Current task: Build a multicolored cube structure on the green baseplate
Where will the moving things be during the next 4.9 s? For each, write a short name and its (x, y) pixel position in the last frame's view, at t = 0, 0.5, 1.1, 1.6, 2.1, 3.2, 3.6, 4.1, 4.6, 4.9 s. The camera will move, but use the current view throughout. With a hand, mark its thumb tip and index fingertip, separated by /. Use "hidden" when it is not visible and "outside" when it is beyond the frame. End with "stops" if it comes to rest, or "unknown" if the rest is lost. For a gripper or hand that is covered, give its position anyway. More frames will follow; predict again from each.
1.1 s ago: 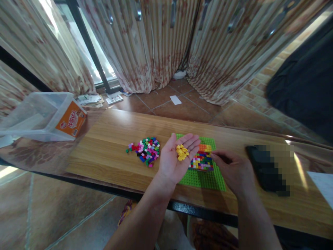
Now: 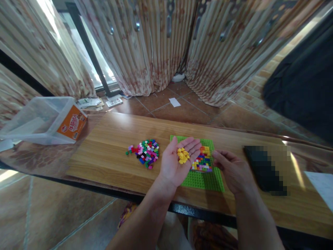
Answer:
handful of small yellow bricks: (183, 156) (185, 155) (184, 156) (185, 157) (180, 155) (176, 154) (177, 153) (178, 155) (185, 158) (185, 158)
small yellow brick: hidden hidden hidden (189, 155) (207, 152) (204, 153) (207, 152) (207, 153) hidden hidden
left hand: (176, 137)/(192, 139) (175, 137)/(193, 138) (172, 136)/(191, 136) (174, 137)/(194, 137) (170, 136)/(188, 135) (166, 135)/(184, 134) (167, 135)/(185, 134) (168, 135)/(186, 135) (175, 137)/(195, 138) (175, 138)/(195, 138)
right hand: (213, 152)/(214, 154) (196, 162)/(194, 157) (193, 161)/(189, 160) (194, 158)/(192, 157) (209, 155)/(210, 151) (207, 155)/(204, 155) (204, 154)/(208, 151) (207, 154)/(210, 151) (194, 158)/(187, 153) (193, 157)/(188, 156)

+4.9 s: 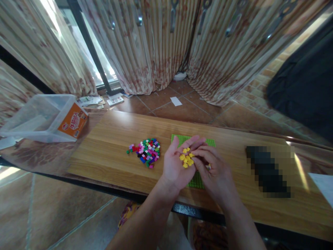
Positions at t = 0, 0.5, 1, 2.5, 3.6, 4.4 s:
handful of small yellow bricks: (187, 158) (181, 155) (177, 154) (177, 155) (175, 155) (174, 153)
small yellow brick: (191, 156) (215, 150) (204, 153) (208, 150) hidden hidden
small yellow brick: hidden hidden hidden hidden (204, 151) (217, 157)
left hand: (177, 137)/(197, 138) (172, 135)/(190, 135) (168, 134)/(184, 134) (168, 134)/(185, 134) (167, 135)/(182, 135) (168, 136)/(180, 135)
right hand: (195, 157)/(190, 156) (218, 154)/(216, 151) (207, 155)/(204, 155) (206, 149)/(209, 144) (205, 153)/(207, 152) (219, 157)/(216, 155)

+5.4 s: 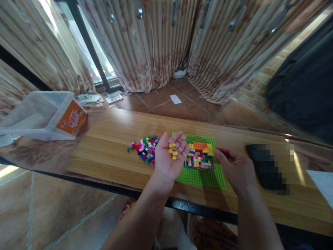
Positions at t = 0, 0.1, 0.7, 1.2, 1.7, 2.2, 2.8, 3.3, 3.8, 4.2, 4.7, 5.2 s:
handful of small yellow bricks: (173, 151) (173, 151) (174, 151) (178, 153) (181, 154) (184, 156) (175, 153) (175, 153) (176, 153) (176, 153) (185, 157) (190, 161)
small yellow brick: hidden hidden hidden hidden (184, 156) (198, 151) (206, 153) (205, 152) (205, 151) (204, 151) hidden hidden
small yellow brick: hidden hidden hidden hidden hidden hidden hidden hidden hidden hidden (187, 148) (193, 152)
left hand: (167, 134)/(180, 134) (167, 134)/(180, 134) (167, 134)/(180, 134) (170, 133)/(188, 134) (171, 133)/(192, 134) (174, 135)/(194, 136) (168, 134)/(182, 135) (168, 134)/(182, 134) (169, 134)/(183, 135) (169, 134)/(184, 134) (176, 134)/(198, 136) (181, 136)/(204, 138)
right hand: (213, 150)/(214, 150) (216, 149)/(214, 150) (209, 149)/(209, 150) (224, 145)/(220, 147) (187, 160)/(181, 153) (196, 153)/(196, 151) (210, 155)/(207, 154) (207, 153)/(206, 152) (207, 148)/(211, 146) (205, 148)/(209, 146) (223, 147)/(219, 143) (196, 154)/(193, 150)

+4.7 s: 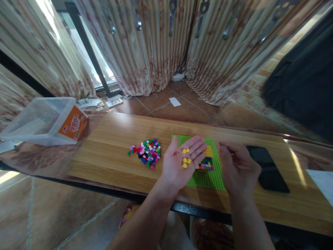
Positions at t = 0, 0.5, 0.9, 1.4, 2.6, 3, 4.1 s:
handful of small yellow bricks: (186, 159) (191, 163) (182, 157) (178, 155) (178, 155) (181, 156) (175, 155)
small yellow brick: (187, 150) (193, 154) (223, 148) (222, 154) (212, 158) (212, 157) hidden
left hand: (176, 137)/(198, 138) (181, 139)/(204, 140) (174, 136)/(193, 137) (170, 134)/(186, 134) (170, 134)/(186, 134) (171, 135)/(190, 136) (168, 135)/(183, 134)
right hand: (222, 148)/(218, 144) (196, 156)/(193, 151) (222, 151)/(221, 145) (220, 154)/(219, 153) (212, 159)/(214, 158) (214, 157)/(216, 156) (221, 155)/(219, 152)

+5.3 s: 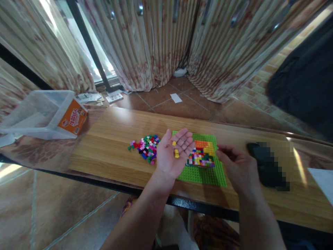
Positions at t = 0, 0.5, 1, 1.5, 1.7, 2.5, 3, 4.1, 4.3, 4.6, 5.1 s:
handful of small yellow bricks: (176, 151) (176, 151) (181, 153) (191, 162) (186, 159) (176, 155) (175, 154) (178, 155) (182, 157) (185, 161) (174, 153)
small yellow brick: (217, 149) (211, 150) hidden hidden hidden hidden hidden hidden hidden hidden hidden
small yellow brick: (174, 144) (174, 144) (180, 145) (191, 152) (210, 145) (205, 152) (208, 151) (207, 150) hidden hidden hidden
small yellow brick: hidden hidden hidden hidden hidden hidden hidden hidden hidden (186, 159) (227, 147)
left hand: (169, 131)/(184, 130) (170, 131)/(185, 130) (174, 131)/(194, 132) (184, 136)/(207, 137) (180, 133)/(202, 136) (171, 133)/(182, 135) (170, 133)/(181, 135) (170, 131)/(186, 133) (173, 131)/(192, 134) (178, 133)/(199, 136) (167, 132)/(177, 134)
right hand: (216, 150)/(216, 147) (210, 150)/(212, 150) (217, 148)/(215, 146) (196, 153)/(190, 150) (211, 148)/(209, 146) (208, 155)/(204, 154) (212, 153)/(208, 151) (208, 150)/(211, 145) (206, 151)/(202, 147) (189, 159)/(182, 155) (225, 149)/(227, 145)

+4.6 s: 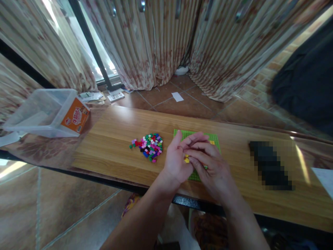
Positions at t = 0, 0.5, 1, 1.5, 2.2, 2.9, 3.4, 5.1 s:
handful of small yellow bricks: (187, 159) (175, 151) (177, 152) (177, 152) (177, 152) (187, 153) (208, 147) hidden
small yellow brick: (187, 157) (229, 146) (206, 151) (207, 150) (208, 150) hidden hidden hidden
left hand: (180, 132)/(201, 135) (169, 131)/(179, 132) (170, 131)/(179, 133) (169, 131)/(179, 133) (169, 130)/(180, 133) (175, 129)/(196, 132) (192, 141)/(197, 146) (201, 156)/(204, 151)
right hand: (190, 158)/(183, 154) (228, 147)/(229, 144) (208, 153)/(205, 152) (208, 152)/(207, 151) (207, 152)/(210, 151) (188, 155)/(183, 154) (213, 149)/(208, 144) (208, 148)/(212, 139)

